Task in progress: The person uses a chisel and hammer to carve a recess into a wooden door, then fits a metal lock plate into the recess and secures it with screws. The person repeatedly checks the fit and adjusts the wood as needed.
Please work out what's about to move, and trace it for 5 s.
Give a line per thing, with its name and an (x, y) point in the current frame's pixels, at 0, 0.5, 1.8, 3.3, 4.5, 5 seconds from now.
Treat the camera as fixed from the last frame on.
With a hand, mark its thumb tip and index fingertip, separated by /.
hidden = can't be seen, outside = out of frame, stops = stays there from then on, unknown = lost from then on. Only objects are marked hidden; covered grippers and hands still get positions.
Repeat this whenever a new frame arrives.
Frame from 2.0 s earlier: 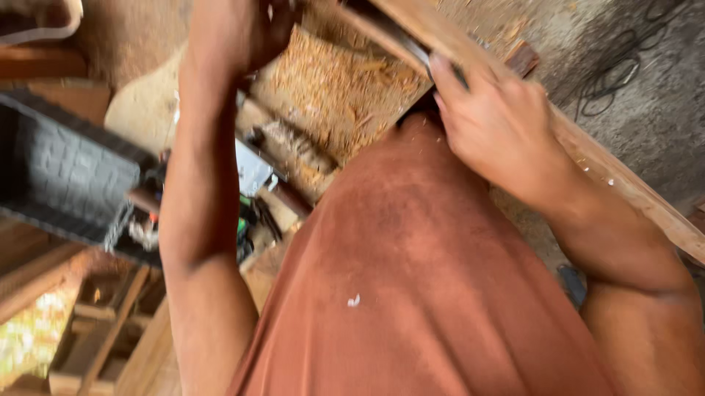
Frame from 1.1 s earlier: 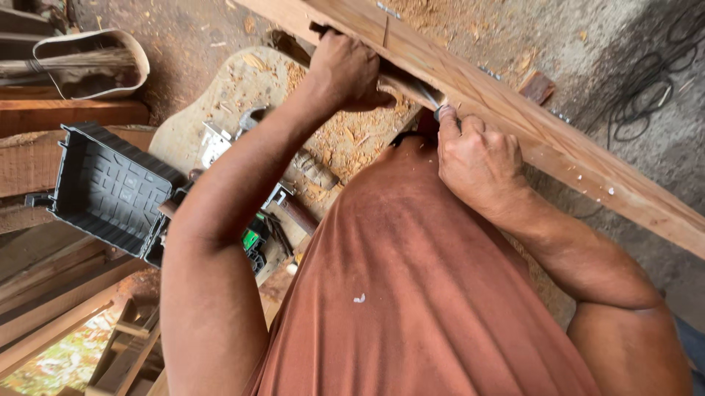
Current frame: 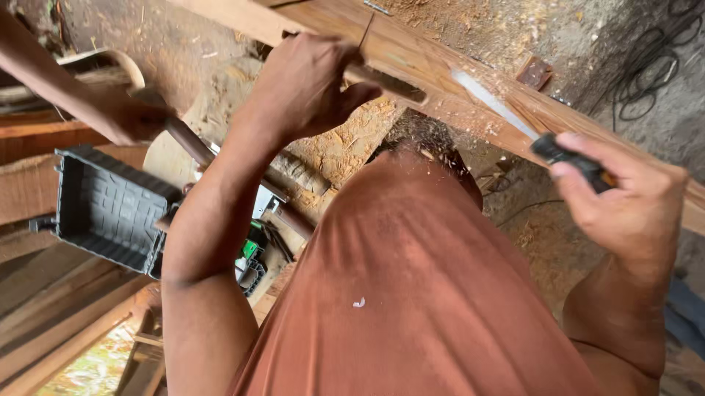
black-handled flathead screwdriver: (536, 139) (421, 92) (479, 118) (390, 98) (389, 103) (388, 94)
left hand: (386, 79)/(357, 51) (360, 95)/(334, 62) (330, 80)/(318, 61) (341, 84)/(335, 82) (355, 79)/(344, 75) (350, 75)/(338, 74)
right hand: (566, 157)/(572, 130) (438, 109)/(425, 91) (511, 154)/(516, 129) (406, 125)/(406, 104) (408, 120)/(402, 97) (396, 117)/(398, 106)

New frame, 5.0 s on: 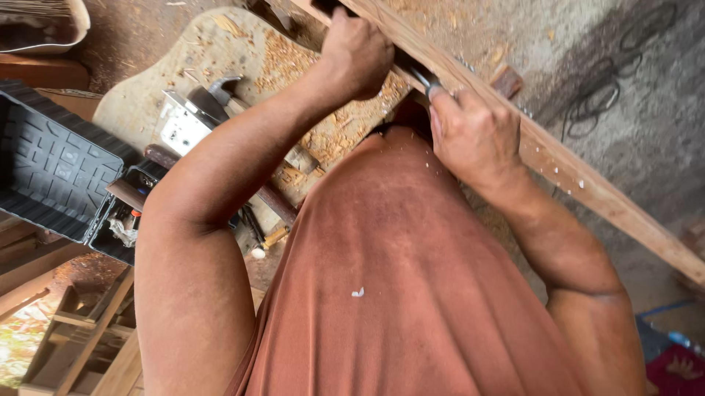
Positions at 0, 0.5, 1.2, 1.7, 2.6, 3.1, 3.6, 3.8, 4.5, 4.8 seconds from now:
black-handled flathead screwdriver: (430, 85) (557, 142) (426, 96) (430, 92) (514, 147) (466, 123) (424, 102) (428, 109) (513, 150) (404, 91)
right hand: (434, 109)/(436, 99) (573, 164)/(585, 144) (445, 107)/(455, 77) (449, 114)/(449, 96) (540, 155)/(553, 125) (389, 116)/(404, 127) (436, 131)/(438, 114) (433, 130)/(434, 119) (539, 170)/(547, 149) (416, 114)/(425, 84)

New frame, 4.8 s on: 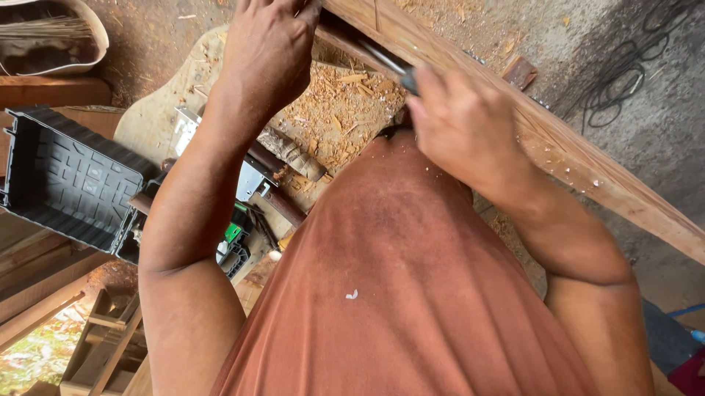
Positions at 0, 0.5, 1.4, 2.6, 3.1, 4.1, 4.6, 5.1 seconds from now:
black-handled flathead screwdriver: (402, 74) (388, 58) (428, 84) (438, 81) (462, 115) (446, 87) (496, 101) (465, 114)
left hand: (292, 27)/(308, 9) (291, 33)/(315, 11) (286, 57)/(309, 7) (395, 74)/(382, 58) (323, 113)/(300, 96) (385, 58)/(371, 72) (328, 92)/(327, 64) (369, 56)/(362, 47)
right hand: (416, 98)/(424, 65) (412, 86)/(420, 56) (435, 102)/(433, 57) (457, 110)/(462, 81) (494, 158)/(497, 125) (455, 113)/(464, 87) (504, 132)/(506, 104) (480, 123)/(483, 115)

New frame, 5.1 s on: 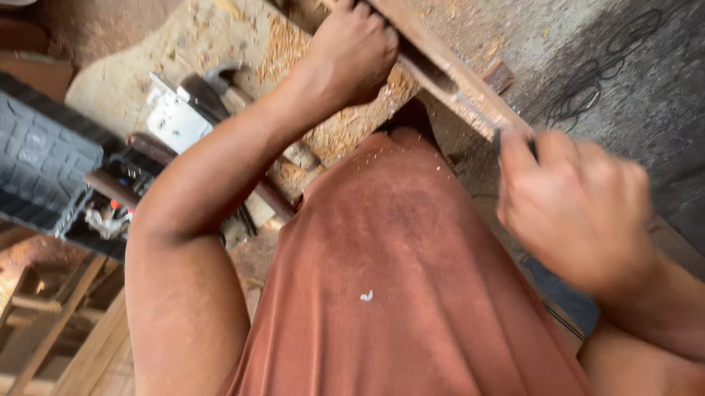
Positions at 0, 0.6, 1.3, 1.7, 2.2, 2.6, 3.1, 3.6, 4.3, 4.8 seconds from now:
black-handled flathead screwdriver: (496, 132) (460, 110) (437, 82) (494, 147) (452, 112) (448, 93) (466, 94) (455, 101) (526, 138) (441, 109)
left hand: (379, 53)/(373, 43) (384, 41)/(365, 48) (371, 41)/(359, 50) (333, 115)/(306, 98) (376, 64)/(364, 49) (375, 52)/(368, 39) (394, 73)/(379, 66) (387, 77)/(367, 77) (364, 114)/(360, 64) (377, 67)/(374, 51)
right hand: (511, 144)/(513, 135) (465, 123)/(468, 97) (448, 109)/(453, 87) (509, 193)/(515, 176) (456, 129)/(460, 100) (466, 122)/(480, 89) (485, 131)/(485, 102) (464, 140)/(475, 112) (527, 154)/(534, 124) (460, 153)/(464, 127)

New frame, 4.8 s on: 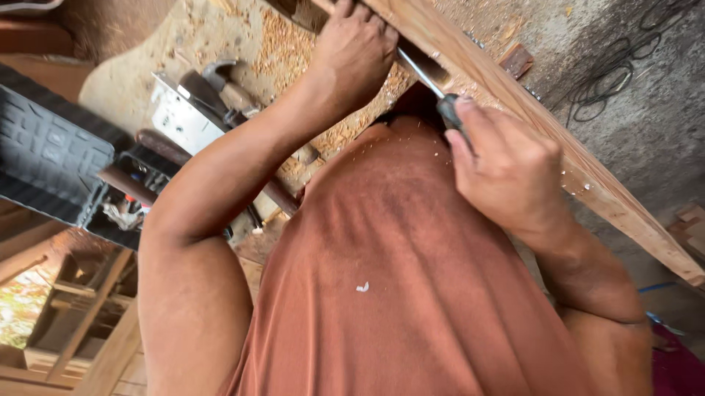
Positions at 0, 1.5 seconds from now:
black-handled flathead screwdriver: (442, 98) (279, 74)
metal mortise lock: (185, 121) (138, 157)
left hand: (383, 52)/(382, 34) (159, 167)/(136, 161)
right hand: (460, 146)/(465, 118) (371, 130)/(367, 86)

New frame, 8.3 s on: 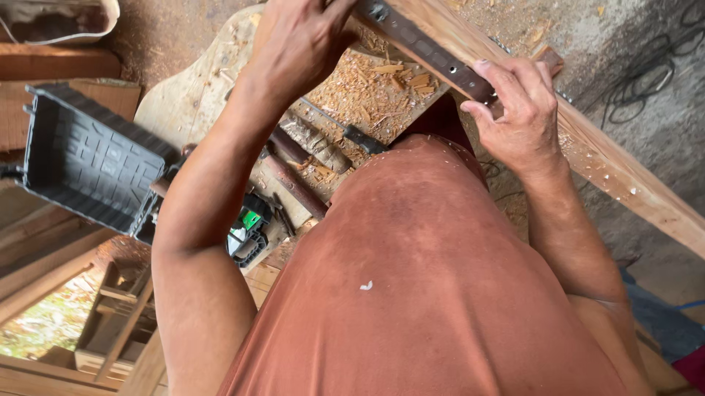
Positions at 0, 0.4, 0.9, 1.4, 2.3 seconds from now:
metal mortise lock: (425, 51) (436, 52) (441, 51) (442, 53) (452, 55)
right hand: (466, 102)/(483, 66) (461, 101)/(494, 56) (467, 114)/(509, 64) (468, 110)/(506, 67) (478, 112)/(518, 73)

